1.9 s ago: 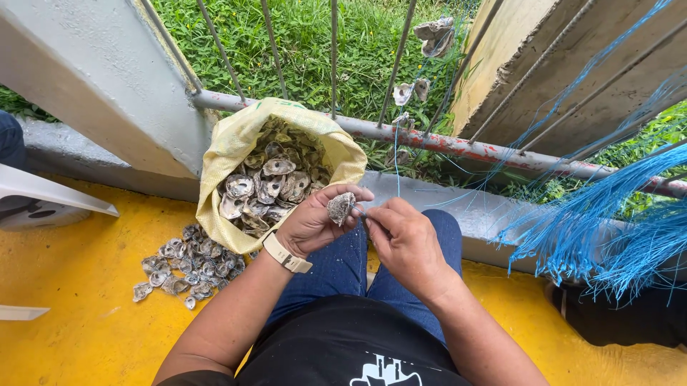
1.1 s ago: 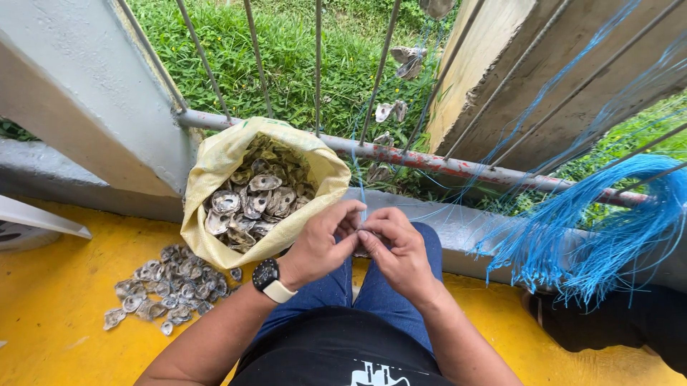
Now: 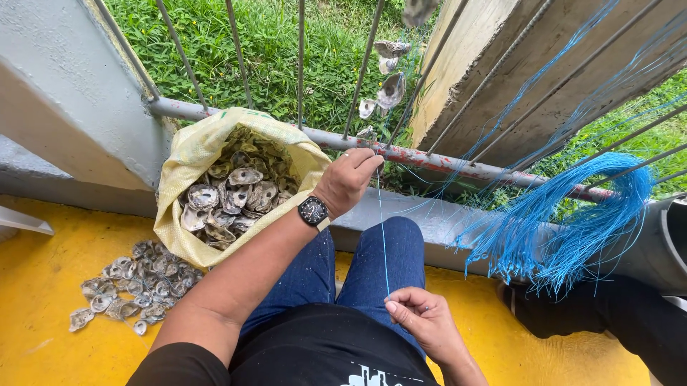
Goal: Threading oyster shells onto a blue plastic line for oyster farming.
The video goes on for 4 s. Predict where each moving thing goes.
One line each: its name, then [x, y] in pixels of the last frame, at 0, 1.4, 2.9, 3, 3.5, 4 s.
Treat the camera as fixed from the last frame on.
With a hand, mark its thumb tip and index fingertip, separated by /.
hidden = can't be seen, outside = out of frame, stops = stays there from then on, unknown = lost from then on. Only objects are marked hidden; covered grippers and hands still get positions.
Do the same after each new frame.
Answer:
blue plastic line: [383, 236] [402, 160] [385, 212] [382, 221] [358, 254] [369, 236]
round grey oyster shell: [378, 167] [389, 186] [384, 176] [385, 177] stops
left hand: [371, 168]/[380, 156] [391, 181]/[398, 164] [381, 169]/[379, 156] [381, 168]/[380, 155] [394, 176]/[392, 170] [391, 167]/[390, 164]
right hand: [390, 307]/[387, 305] [394, 173]/[392, 179] [382, 250]/[383, 254] [376, 262]/[379, 266] [365, 263]/[366, 260] [364, 273]/[367, 273]

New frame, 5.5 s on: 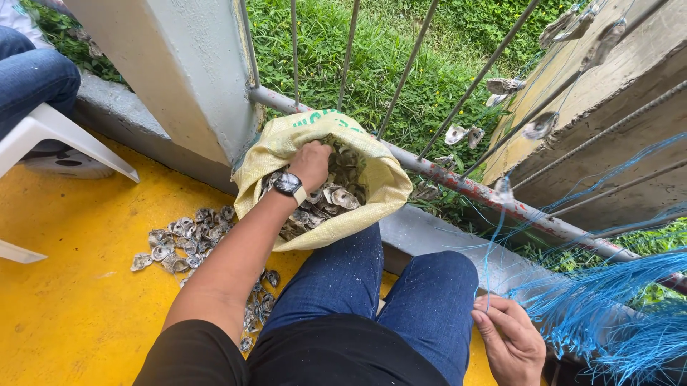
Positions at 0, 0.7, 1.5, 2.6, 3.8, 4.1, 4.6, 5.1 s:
blue plastic line: [489, 249] [487, 237] [450, 214] [449, 215] [430, 281] [432, 283] [432, 278] [452, 250]
mottled oyster shell: hidden [339, 168] [377, 219] [405, 244] [429, 254] [438, 257] [440, 259] [437, 279]
left hand: [321, 157]/[327, 156] [329, 160]/[332, 161] [383, 209]/[391, 205] [403, 250]/[415, 231] [421, 256]/[429, 250] [429, 258]/[437, 251] [432, 260]/[437, 254] [439, 267]/[439, 266]
right hand: [475, 314]/[477, 306] [469, 296]/[466, 288] [409, 250]/[409, 242] [416, 259]/[413, 248] [459, 305]/[451, 299] [430, 309]/[431, 299] [430, 304]/[427, 302] [465, 253]/[464, 251]

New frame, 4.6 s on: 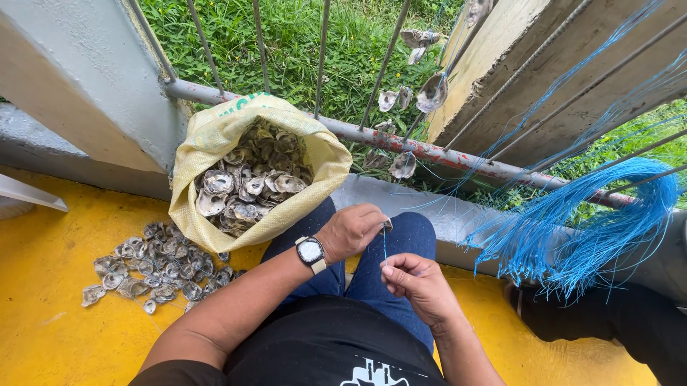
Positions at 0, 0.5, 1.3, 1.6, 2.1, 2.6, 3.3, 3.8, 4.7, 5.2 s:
blue plastic line: [384, 244] [399, 213] [398, 214] [391, 257] [383, 257] [400, 237] [412, 226] [417, 231] [401, 225] [406, 221]
mottled oyster shell: [388, 224] [390, 244] [385, 232] [391, 233] [386, 236] [399, 208] [387, 207] [402, 215] [389, 211] [397, 208]
left hand: [381, 227]/[384, 220] [390, 232]/[390, 231] [383, 225]/[382, 223] [389, 223]/[390, 217] [389, 224]/[389, 222] [355, 227]/[355, 215] [281, 166]/[292, 166] [284, 150]/[289, 148] [296, 167]/[298, 165] [282, 152]/[283, 154]
right hand: [387, 269]/[385, 268] [412, 213]/[411, 211] [405, 231]/[405, 219] [385, 272]/[383, 267] [376, 274]/[375, 271] [395, 267]/[397, 252] [435, 264]/[430, 250] [422, 256]/[422, 248] [399, 250]/[397, 243] [399, 244]/[398, 237]

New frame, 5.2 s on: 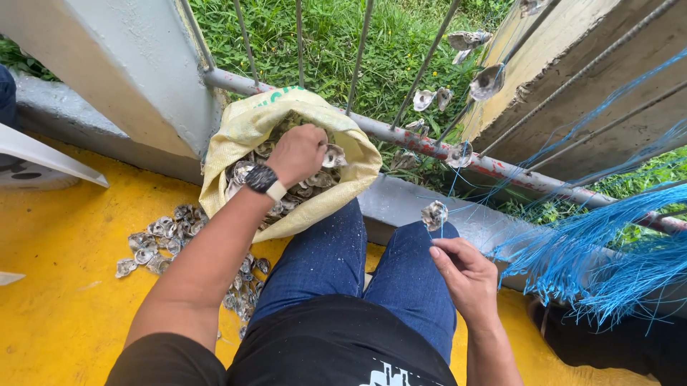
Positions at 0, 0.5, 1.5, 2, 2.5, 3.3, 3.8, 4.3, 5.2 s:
blue plastic line: [442, 229] [428, 194] [440, 198] [431, 200] [435, 199] [424, 199] [425, 201] [421, 200] [426, 196]
mottled oyster shell: [434, 214] [414, 213] [428, 213] [423, 214] [424, 217] [407, 214] stops
large oyster shell: hidden hidden hidden hidden hidden hidden [322, 174] [317, 212] [354, 189]
left hand: [320, 147]/[321, 149] [310, 154]/[313, 151] [313, 177]/[311, 160] [307, 169]/[308, 154] [311, 190]/[316, 178] [313, 176]/[314, 176] [307, 164]/[315, 158] [308, 199]/[322, 196] [350, 206]/[354, 194]
right hand: [433, 252]/[432, 245] [413, 246]/[413, 239] [407, 246]/[408, 240] [409, 248]/[410, 243] [408, 251]/[409, 246] [408, 251]/[409, 246] [405, 252]/[406, 247] [398, 259]/[399, 252] [396, 252]/[398, 246]

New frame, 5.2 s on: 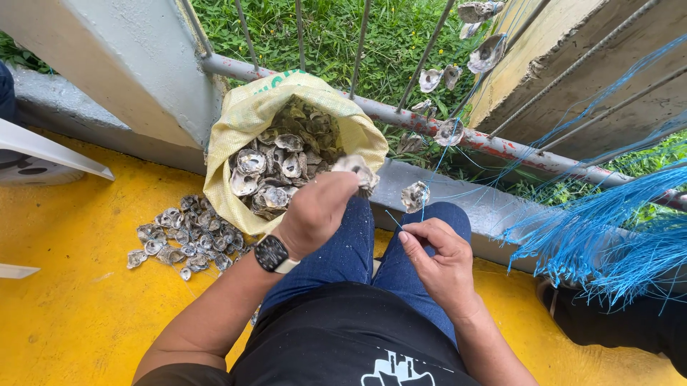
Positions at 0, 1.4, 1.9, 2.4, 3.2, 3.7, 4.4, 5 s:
blue plastic line: [432, 178] [433, 183] [430, 182] [438, 181] [443, 180] [442, 178] [454, 179] [449, 184]
mottled oyster shell: [414, 196] [416, 201] [414, 201] [422, 199] [428, 200] [425, 197] [439, 197] [433, 201]
pointed white oyster shell: hidden hidden hidden hidden hidden [331, 154] [396, 198] [385, 215]
left hand: [353, 191]/[356, 179] [293, 178]/[297, 168] [331, 156]/[332, 159] [293, 157]/[284, 152] [330, 155]/[326, 150] [317, 145]/[317, 147] [383, 204]/[396, 192] [384, 212]/[397, 207]
right hand: [401, 237]/[403, 231] [402, 244]/[402, 239] [406, 245]/[408, 237] [410, 244]/[411, 238] [412, 244]/[413, 239] [410, 240]/[410, 235] [428, 229]/[429, 226] [425, 238]/[426, 233]

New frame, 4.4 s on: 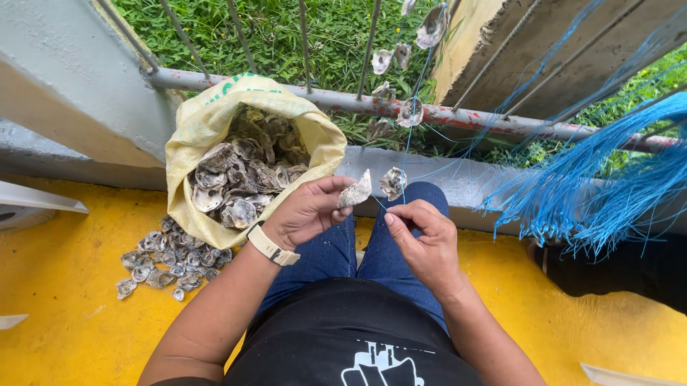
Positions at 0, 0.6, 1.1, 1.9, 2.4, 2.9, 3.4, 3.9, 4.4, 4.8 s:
blue plastic line: [405, 163] [398, 169] [392, 169] [395, 167] [394, 166] [391, 168] [378, 175] [389, 172] [390, 165] [401, 162]
mottled oyster shell: [393, 183] [386, 189] [381, 190] [383, 188] [380, 189] [378, 189] [364, 196] [376, 193] [377, 186] [388, 181]
pointed white oyster shell: [355, 191] [346, 210] [247, 152] hidden hidden hidden hidden hidden hidden hidden
cupped grey oyster shell: hidden hidden hidden hidden hidden hidden [320, 195] [256, 154] hidden hidden
left hand: [342, 199]/[354, 185] [344, 207]/[357, 200] [235, 159]/[241, 155] [293, 199]/[293, 195] [282, 116]/[281, 108] [266, 135]/[266, 136] [301, 197]/[305, 188] [247, 174]/[247, 168] [270, 131]/[277, 121] [295, 117]/[296, 112]
right hand: [388, 217]/[388, 214] [385, 227]/[384, 221] [381, 230]/[381, 224] [384, 229]/[386, 223] [385, 230]/[385, 225] [384, 227]/[384, 223] [367, 240]/[367, 234] [375, 238]/[376, 232] [383, 232]/[383, 227] [385, 229]/[386, 223]

